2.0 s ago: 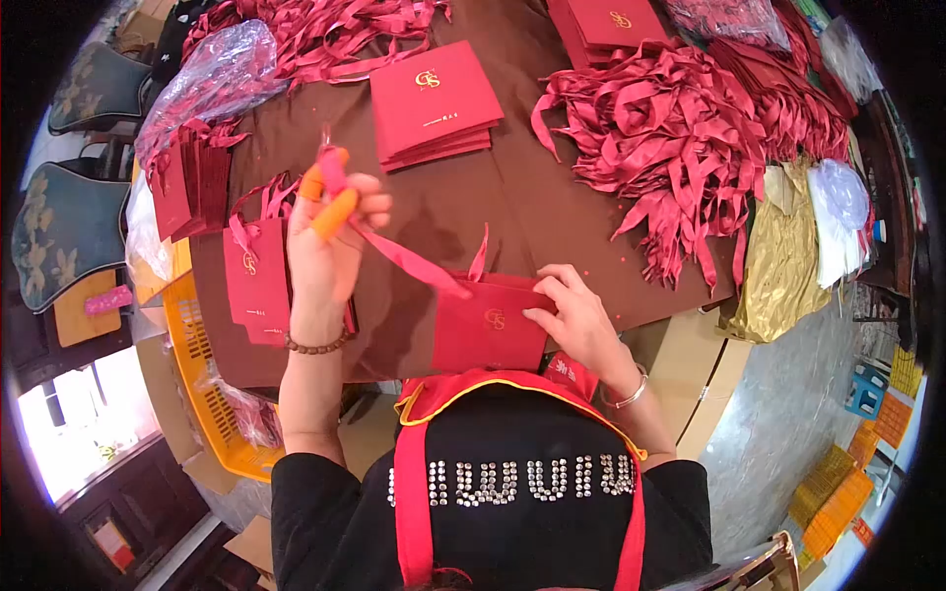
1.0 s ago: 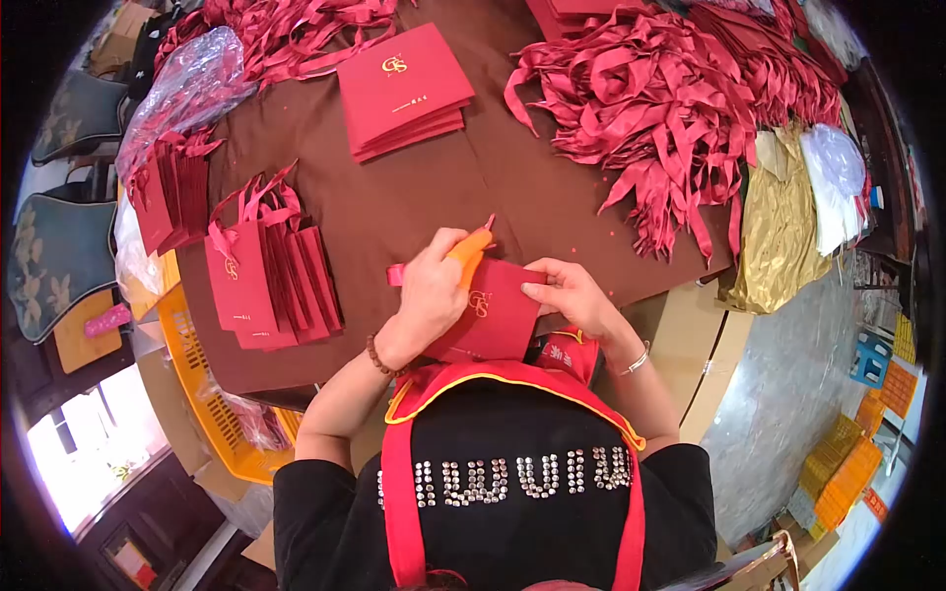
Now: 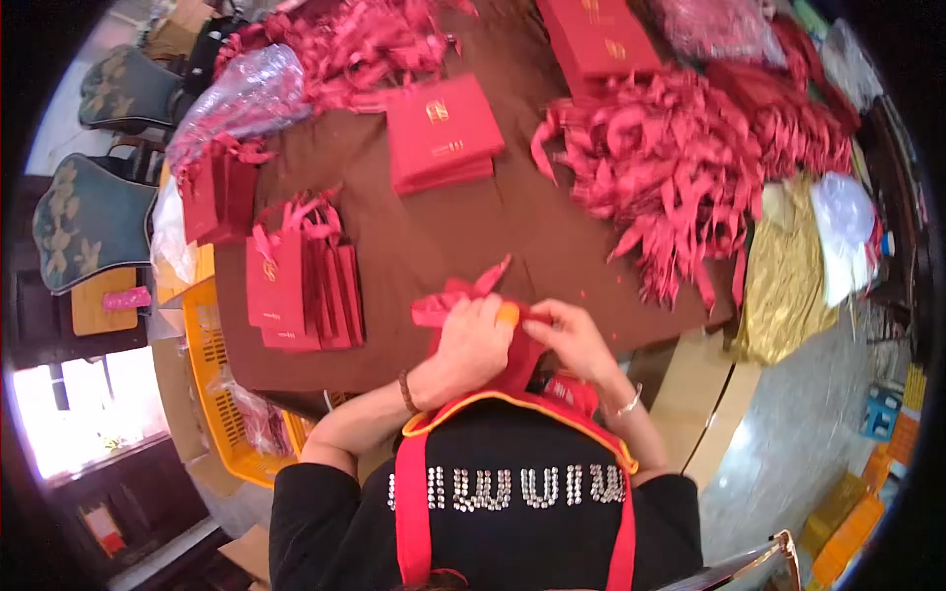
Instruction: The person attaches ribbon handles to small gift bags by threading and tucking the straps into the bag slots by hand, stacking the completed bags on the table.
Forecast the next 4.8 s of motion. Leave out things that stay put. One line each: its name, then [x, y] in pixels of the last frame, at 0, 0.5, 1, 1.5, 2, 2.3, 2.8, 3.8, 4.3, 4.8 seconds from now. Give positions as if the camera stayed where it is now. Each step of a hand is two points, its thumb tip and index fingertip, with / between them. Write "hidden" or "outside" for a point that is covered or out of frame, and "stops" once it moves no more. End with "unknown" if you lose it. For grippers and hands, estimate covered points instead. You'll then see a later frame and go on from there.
red paper gift bag with gold logo: [510, 347] [492, 339] [459, 362] [463, 357] [465, 352] [457, 351] [459, 341] [504, 312] [505, 319] [509, 308]
red satin ribbon: [432, 309] [433, 308] [449, 362] [455, 368] [456, 361] [463, 367] [497, 271] [545, 232] stops
left hand: [501, 332]/[503, 324] [503, 332]/[504, 321] [483, 312]/[484, 307] [484, 318]/[489, 318] [498, 316]/[500, 314] [492, 280]/[495, 279] [492, 209]/[493, 216] [468, 284]/[464, 259] [619, 254]/[618, 238] [226, 280]/[246, 218]
right hand: [527, 327]/[523, 319] [526, 324]/[521, 316] [507, 342]/[502, 328] [509, 335]/[505, 323] [509, 339]/[508, 328] [504, 349]/[504, 339] [501, 348]/[510, 310] [596, 280]/[596, 274] [544, 329]/[543, 323] [553, 298]/[553, 290]

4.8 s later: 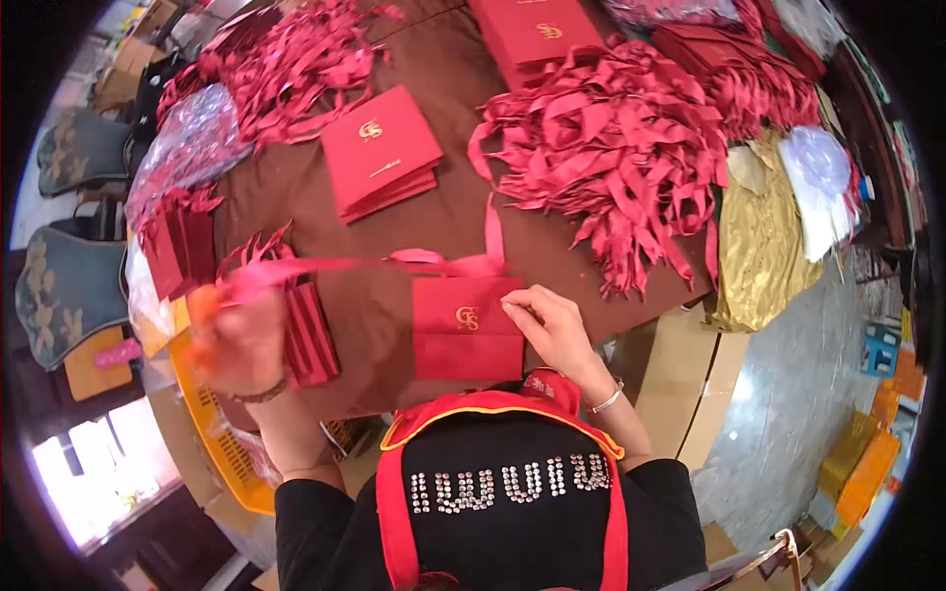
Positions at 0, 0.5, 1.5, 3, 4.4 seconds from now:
red paper gift bag with gold logo: [467, 327] [452, 334] [463, 345] [459, 358] [448, 366]
red satin ribbon: [347, 264] [321, 267] [367, 256] [359, 262] [411, 353]
left hand: [188, 360]/[192, 298] [394, 306]/[400, 295] [430, 323]/[428, 314] [426, 314]/[429, 308] [442, 280]/[446, 281]
right hand: [510, 310]/[509, 301] [453, 301]/[449, 280] [460, 316]/[453, 296] [456, 326]/[446, 309] [456, 350]/[452, 334]

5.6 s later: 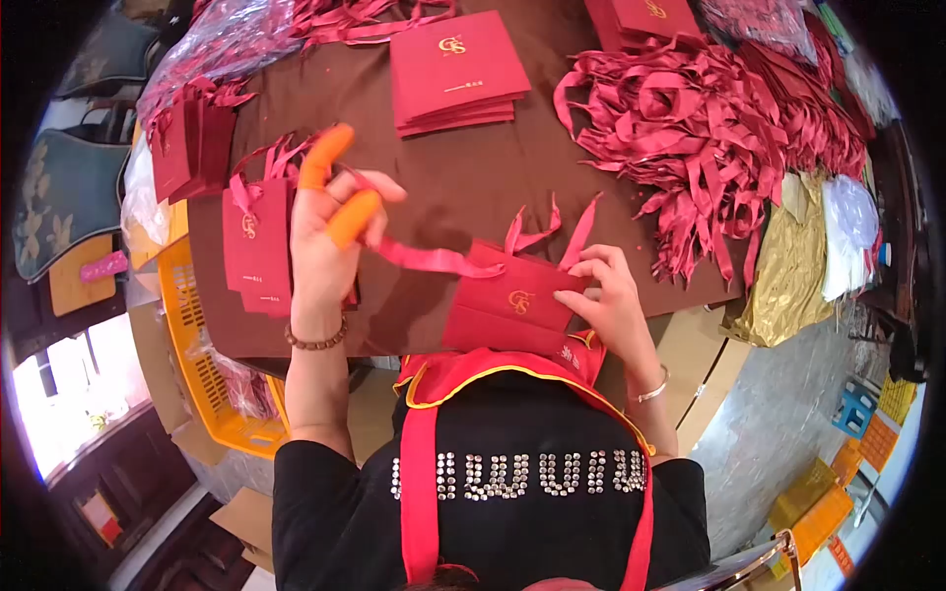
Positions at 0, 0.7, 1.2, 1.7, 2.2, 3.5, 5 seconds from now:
red paper gift bag with gold logo: [513, 306] [524, 306] [536, 308] [541, 310] [546, 316] [515, 314] [501, 312]
red satin ribbon: [421, 259] [523, 219] [456, 284] [459, 287] [462, 287] [472, 321] [473, 308]
left hand: [366, 193]/[346, 129] [524, 251]/[536, 236] [521, 297]/[534, 280] [533, 296]/[530, 291] [539, 304]/[543, 290] [544, 282]/[536, 277] [534, 232]/[540, 220]
right hand: [563, 293]/[577, 272] [566, 290]/[566, 280] [566, 289]/[566, 283] [562, 293]/[562, 286] [568, 296]/[565, 291] [557, 305]/[559, 290] [542, 301]/[546, 283]

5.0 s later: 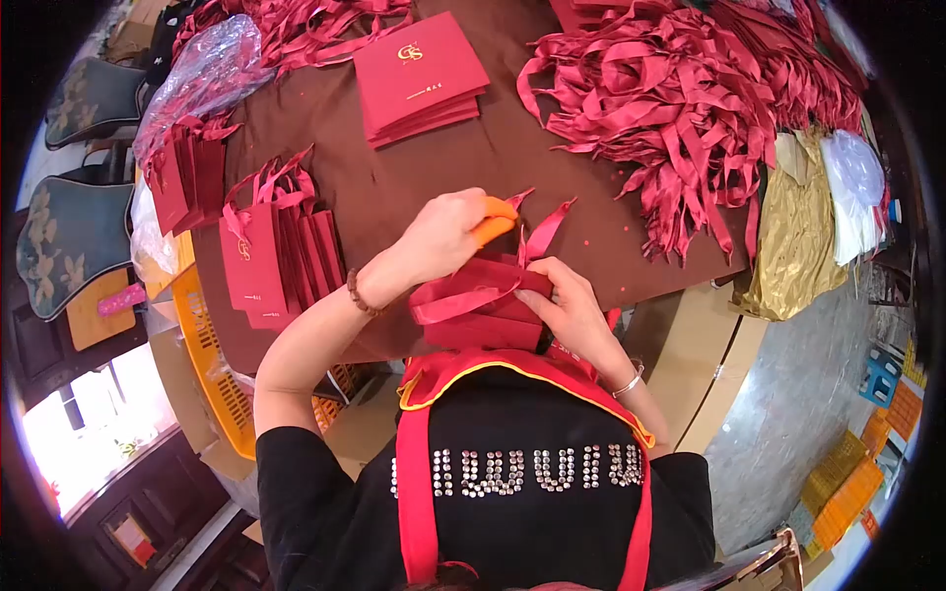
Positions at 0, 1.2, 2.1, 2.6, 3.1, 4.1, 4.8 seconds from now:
red paper gift bag with gold logo: [482, 307] [472, 276] [203, 278] [247, 270] stops
red paper gift bag with gold logo: [418, 71] [418, 71] [418, 71] [418, 71] [420, 68] [516, 264] [512, 263]
red satin ribbon: [451, 306] [525, 233] [178, 231] [230, 231] stops
left hand: [504, 224]/[511, 212] [438, 280]/[428, 217] [165, 296]/[145, 271] [283, 265]/[260, 243] [405, 119]/[382, 87] [606, 114]/[607, 103] [381, 274]/[402, 245]
right hand: [523, 293]/[526, 274] [528, 249]/[544, 234] [484, 251]/[484, 229] [478, 260]/[477, 247] [500, 257]/[497, 242] [579, 264]/[598, 224] [570, 226]/[572, 197]

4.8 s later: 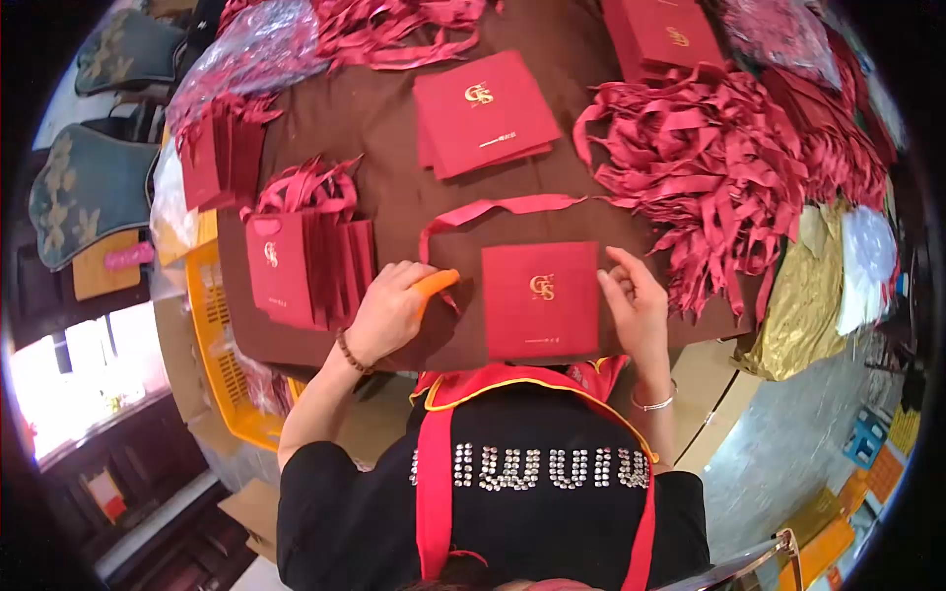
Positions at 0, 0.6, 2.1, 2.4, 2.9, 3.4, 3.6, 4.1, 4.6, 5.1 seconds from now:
red paper gift bag with gold logo: [541, 300] [529, 306] [548, 334] [550, 340] [525, 344] [520, 342] [516, 342] [536, 332] [537, 327] [531, 333]
red satin ribbon: [488, 207] [358, 264] [431, 285] [437, 290] [494, 322] [461, 315] [467, 311] [482, 300] [473, 330] [448, 302]
left hand: [418, 295]/[443, 271] [276, 308]/[275, 302] [517, 307]/[519, 298] [522, 309]/[523, 303] [515, 280]/[519, 276] [520, 308]/[528, 310] [532, 269]/[533, 265] [432, 314]/[435, 298] [432, 334]/[450, 312] [387, 364]/[407, 332]
right hand: [603, 278]/[610, 251] [512, 288]/[522, 249] [549, 295]/[541, 287] [547, 298]/[539, 286] [535, 317]/[533, 300] [531, 330]/[535, 313] [529, 327]/[529, 313] [546, 294]/[550, 276] [509, 345]/[505, 329] [555, 311]/[556, 286]

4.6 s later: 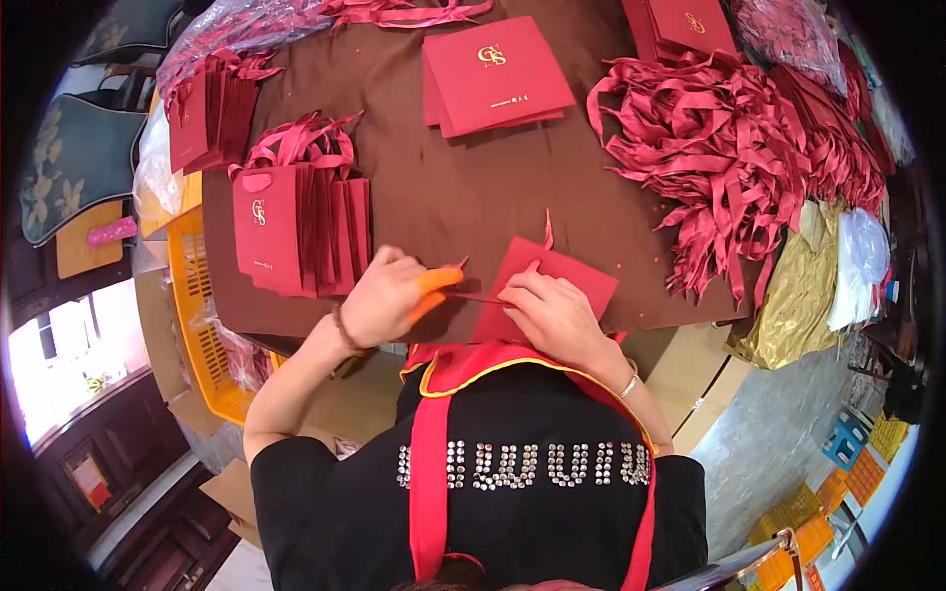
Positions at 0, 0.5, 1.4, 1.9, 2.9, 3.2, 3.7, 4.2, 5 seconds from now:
red paper gift bag with gold logo: [544, 295] [538, 302] [540, 305] [540, 303] [555, 312] [558, 314] [542, 318] [540, 322] [515, 321]
red satin ribbon: [476, 297] [463, 256] [544, 223] [554, 229] [481, 275] [482, 273] [554, 302] [555, 293] [485, 309]
left hand: [431, 300]/[452, 276] [391, 325]/[415, 288] [549, 260]/[551, 249] [538, 254]/[549, 231] [553, 298]/[547, 291] [558, 296]/[552, 291] [548, 286]/[555, 266] [549, 305]/[556, 280] [546, 294]/[543, 286]
right hand: [512, 314]/[510, 297] [563, 280]/[566, 253] [584, 307]/[589, 284] [592, 283]/[587, 286] [582, 294]/[583, 286] [584, 292]/[583, 287] [578, 304]/[580, 290] [572, 312]/[573, 296] [567, 320]/[569, 306]

